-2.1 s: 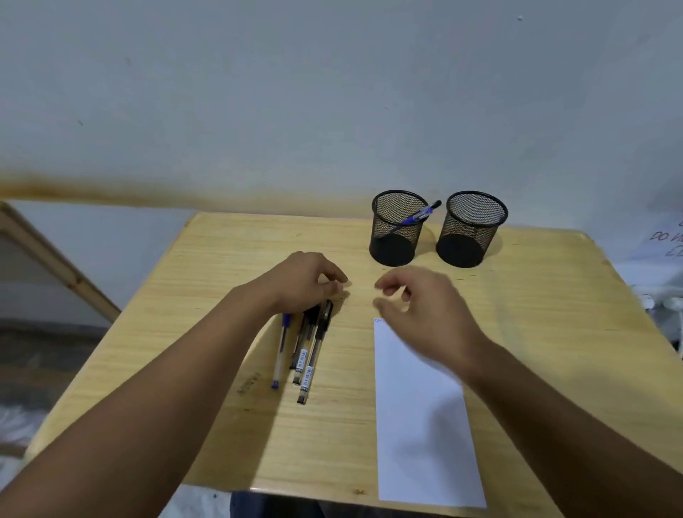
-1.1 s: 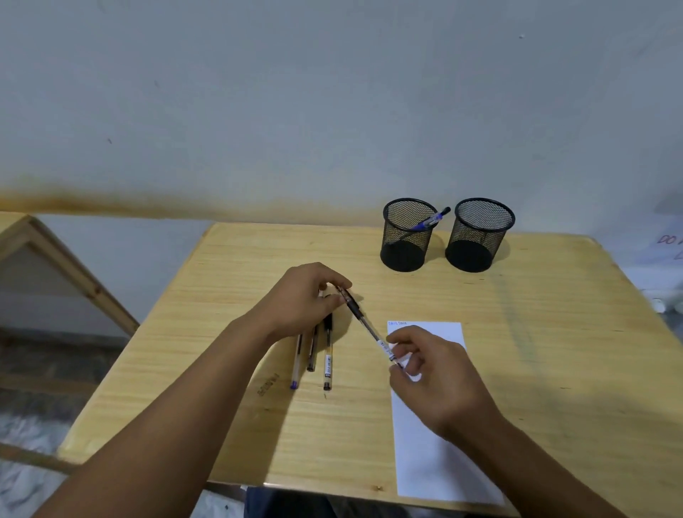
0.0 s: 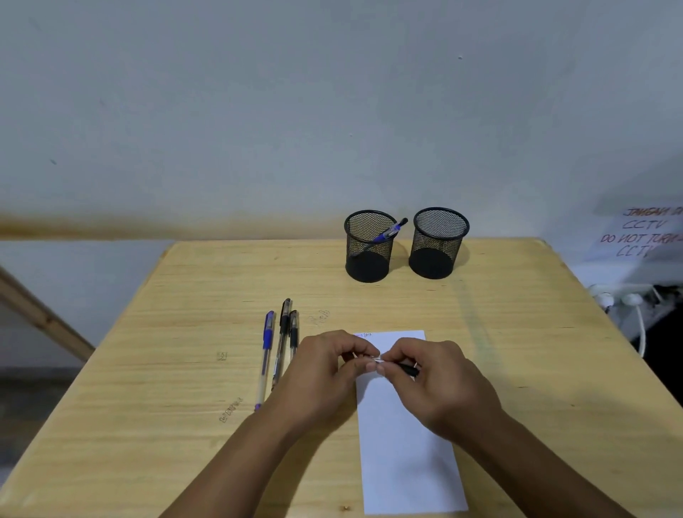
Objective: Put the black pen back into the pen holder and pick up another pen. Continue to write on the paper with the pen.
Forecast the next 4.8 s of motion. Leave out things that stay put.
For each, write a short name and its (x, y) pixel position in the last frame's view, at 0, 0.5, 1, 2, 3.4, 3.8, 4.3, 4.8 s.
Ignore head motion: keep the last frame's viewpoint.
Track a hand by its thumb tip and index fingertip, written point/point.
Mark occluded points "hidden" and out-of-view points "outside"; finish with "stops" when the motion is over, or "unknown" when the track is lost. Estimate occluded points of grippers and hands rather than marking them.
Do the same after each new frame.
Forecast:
black gel pen with clear barrel: (409, 370) (429, 379) (417, 356) (422, 315) stops
clear pen cap with black clip: (368, 359) (326, 326) (320, 316) stops
left hand: (372, 358)/(381, 357) (331, 325)/(330, 323) (366, 372)/(354, 332) (384, 402)/(359, 333) stops
right hand: (382, 362)/(384, 365) (420, 353)/(413, 314) (412, 344)/(411, 312) (385, 327)/(390, 329) stops

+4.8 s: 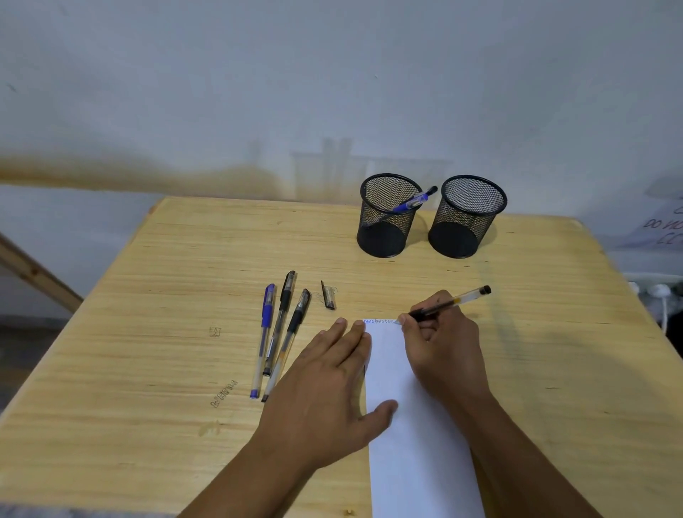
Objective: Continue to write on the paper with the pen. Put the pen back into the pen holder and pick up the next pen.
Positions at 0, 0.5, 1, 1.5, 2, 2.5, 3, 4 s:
black gel pen with clear barrel: (446, 304) (467, 303) (478, 312) (491, 334) (506, 330) (477, 337) (482, 336) (452, 184)
clear pen cap with black clip: (328, 296) (328, 296) (328, 296) (331, 300) (392, 333) (411, 347) (421, 343) hidden
left hand: (398, 397)/(372, 317) (399, 397)/(371, 317) (385, 370)/(367, 304) (328, 295)/(317, 317) (367, 331)/(385, 323) (387, 342)/(408, 333) (394, 339)/(415, 329) (407, 250)/(380, 235)
right hand: (404, 314)/(411, 317) (417, 305)/(420, 312) (429, 318)/(430, 318) (441, 342)/(442, 340) (450, 329)/(449, 323) (431, 346)/(438, 338) (446, 339)/(440, 331) (491, 181)/(475, 178)

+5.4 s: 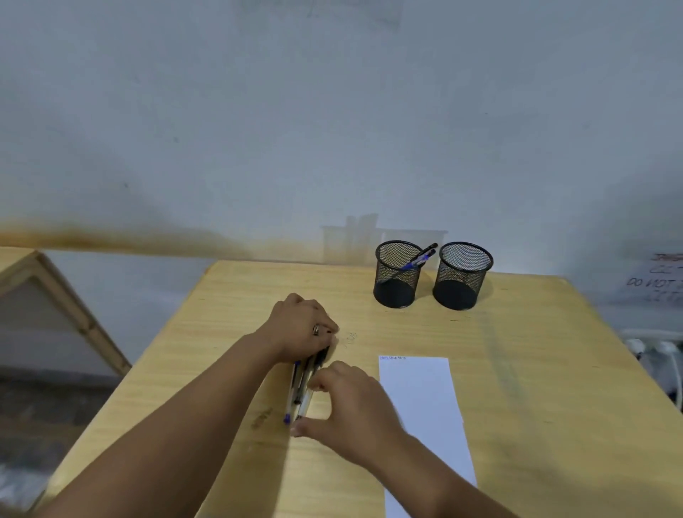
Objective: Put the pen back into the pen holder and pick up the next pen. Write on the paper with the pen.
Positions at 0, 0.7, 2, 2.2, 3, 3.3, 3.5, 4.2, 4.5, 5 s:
black gel pen with clear barrel: (311, 385) (439, 426) (449, 450) (463, 438) (481, 378) (464, 367) (447, 352) (433, 340) stops
clear pen cap with black clip: hidden (348, 333) (386, 364) (369, 350) (345, 345) stops
left hand: (335, 332)/(339, 327) (341, 328)/(347, 324) (376, 366)/(380, 357) (355, 347)/(364, 342) (414, 405)/(394, 348) (416, 411)/(394, 349) (417, 411)/(394, 349) (416, 410)/(388, 340) stops
right hand: (289, 423)/(306, 382) (428, 390)/(409, 364) (403, 377)/(397, 379) (432, 372)/(417, 347) (438, 352)/(434, 343) (428, 354)/(427, 346) (418, 348)/(424, 347) (418, 349)/(422, 353) stops

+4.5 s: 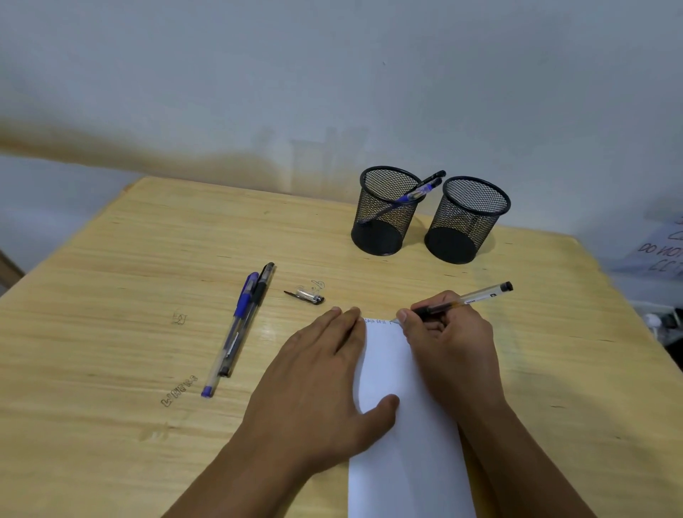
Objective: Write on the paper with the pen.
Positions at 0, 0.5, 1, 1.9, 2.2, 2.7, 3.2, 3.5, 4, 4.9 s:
black gel pen with clear barrel: (457, 303) (456, 304) (458, 304) (462, 303) (461, 302) (482, 303) (487, 297) (484, 303) (515, 300) (567, 301)
clear pen cap with black clip: (307, 297) (307, 297) (307, 297) (307, 297) (307, 297) (307, 297) (307, 297) (329, 288) (372, 271) (428, 274)
left hand: (399, 391)/(367, 296) (400, 391)/(369, 295) (399, 390)/(369, 296) (401, 390)/(369, 296) (400, 391)/(369, 297) (399, 389)/(367, 299) (370, 344)/(362, 291) (315, 291)/(322, 289) (364, 265)/(366, 271) (401, 272)/(414, 276)
right hand: (404, 309)/(409, 313) (404, 312)/(411, 316) (404, 311)/(412, 314) (407, 311)/(415, 314) (409, 311)/(417, 314) (423, 302)/(430, 306) (436, 288)/(431, 291) (431, 298)/(425, 305) (457, 308)/(466, 297) (509, 301)/(502, 281)

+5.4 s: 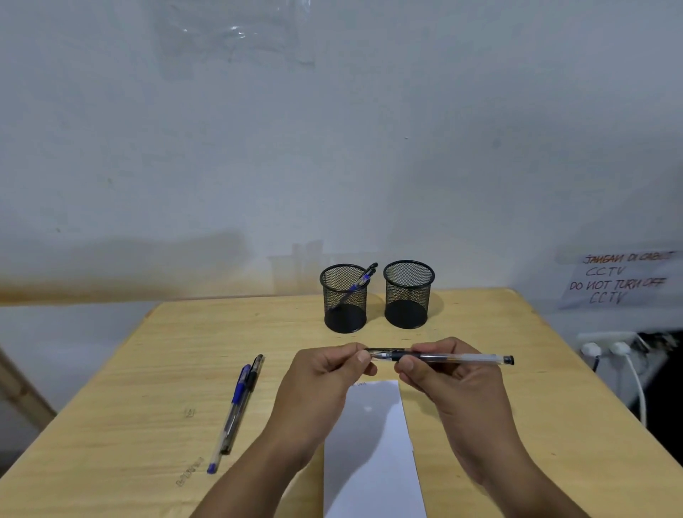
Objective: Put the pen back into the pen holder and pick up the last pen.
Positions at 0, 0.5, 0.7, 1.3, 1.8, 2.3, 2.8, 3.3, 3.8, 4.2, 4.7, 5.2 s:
black gel pen with clear barrel: (441, 357) (476, 286) (460, 278) (423, 280) (410, 288) (418, 284) stops
black gel pen with clear barrel: (242, 405) (242, 405) (242, 405) (242, 405) (242, 405) (242, 405) (242, 415) (291, 377) (366, 373) (381, 381) (389, 376) (410, 396)
clear pen cap with black clip: (379, 354) (440, 307) (476, 307) hidden hidden (433, 272) stops
clear pen cap with black clip: (257, 364) (257, 364) (257, 364) (257, 364) (257, 364) (259, 358) (261, 351) (264, 344) (328, 368) (351, 376) (343, 364) (300, 376)
left hand: (364, 347)/(379, 359) (415, 318)/(404, 309) (426, 308)/(392, 298) (426, 298)/(400, 284) (399, 332)/(377, 306) (269, 343)/(271, 326) (260, 352)/(268, 353) (257, 328)/(269, 324) (323, 366)/(331, 364) (345, 375)/(355, 374) (335, 366)/(341, 361) (298, 378)/(299, 360)
right hand: (402, 364)/(411, 351) (457, 291)/(448, 283) (461, 281)/(458, 277) (417, 271)/(420, 274) (422, 289)/(420, 277) (297, 378)/(297, 366) (204, 450)/(228, 401) (303, 410)/(284, 373) (371, 375)/(363, 370) (356, 379)/(353, 378) (372, 373)/(367, 376) (398, 370)/(386, 359)

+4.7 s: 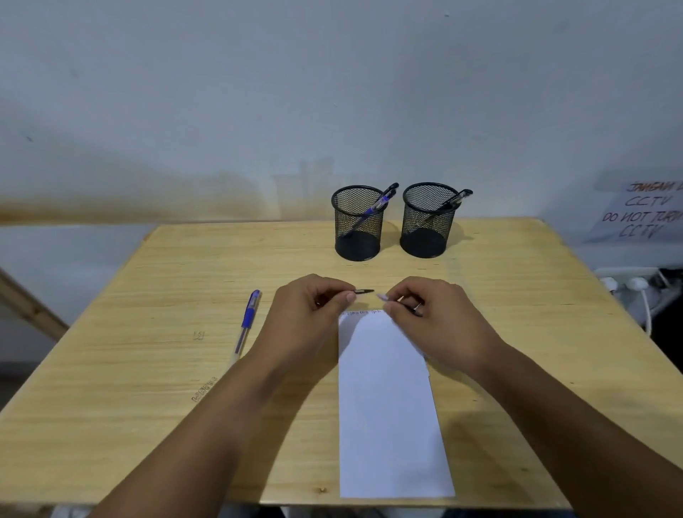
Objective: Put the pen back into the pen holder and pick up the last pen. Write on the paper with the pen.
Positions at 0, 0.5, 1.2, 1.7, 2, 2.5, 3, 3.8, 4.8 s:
black gel pen with clear barrel: (407, 305) (429, 325) (440, 293) (443, 293) (443, 293) (446, 290) (462, 284) (506, 283) (624, 340)
clear pen cap with black clip: (360, 292) (313, 303) (311, 297) (311, 297) (311, 297) (311, 297) (345, 294) (406, 289) (591, 333)
left hand: (351, 293)/(357, 289) (311, 305)/(311, 287) (374, 363)/(346, 304) (375, 365)/(347, 313) (375, 367)/(347, 314) (376, 365)/(348, 311) (357, 328)/(341, 286) (396, 288)/(402, 279) (564, 334)/(578, 328)
right hand: (390, 301)/(385, 305) (418, 300)/(405, 288) (396, 301)/(396, 294) (395, 302)/(396, 302) (396, 302)/(398, 303) (401, 299)/(404, 302) (416, 289)/(415, 291) (455, 290)/(466, 282) (597, 335)/(590, 327)

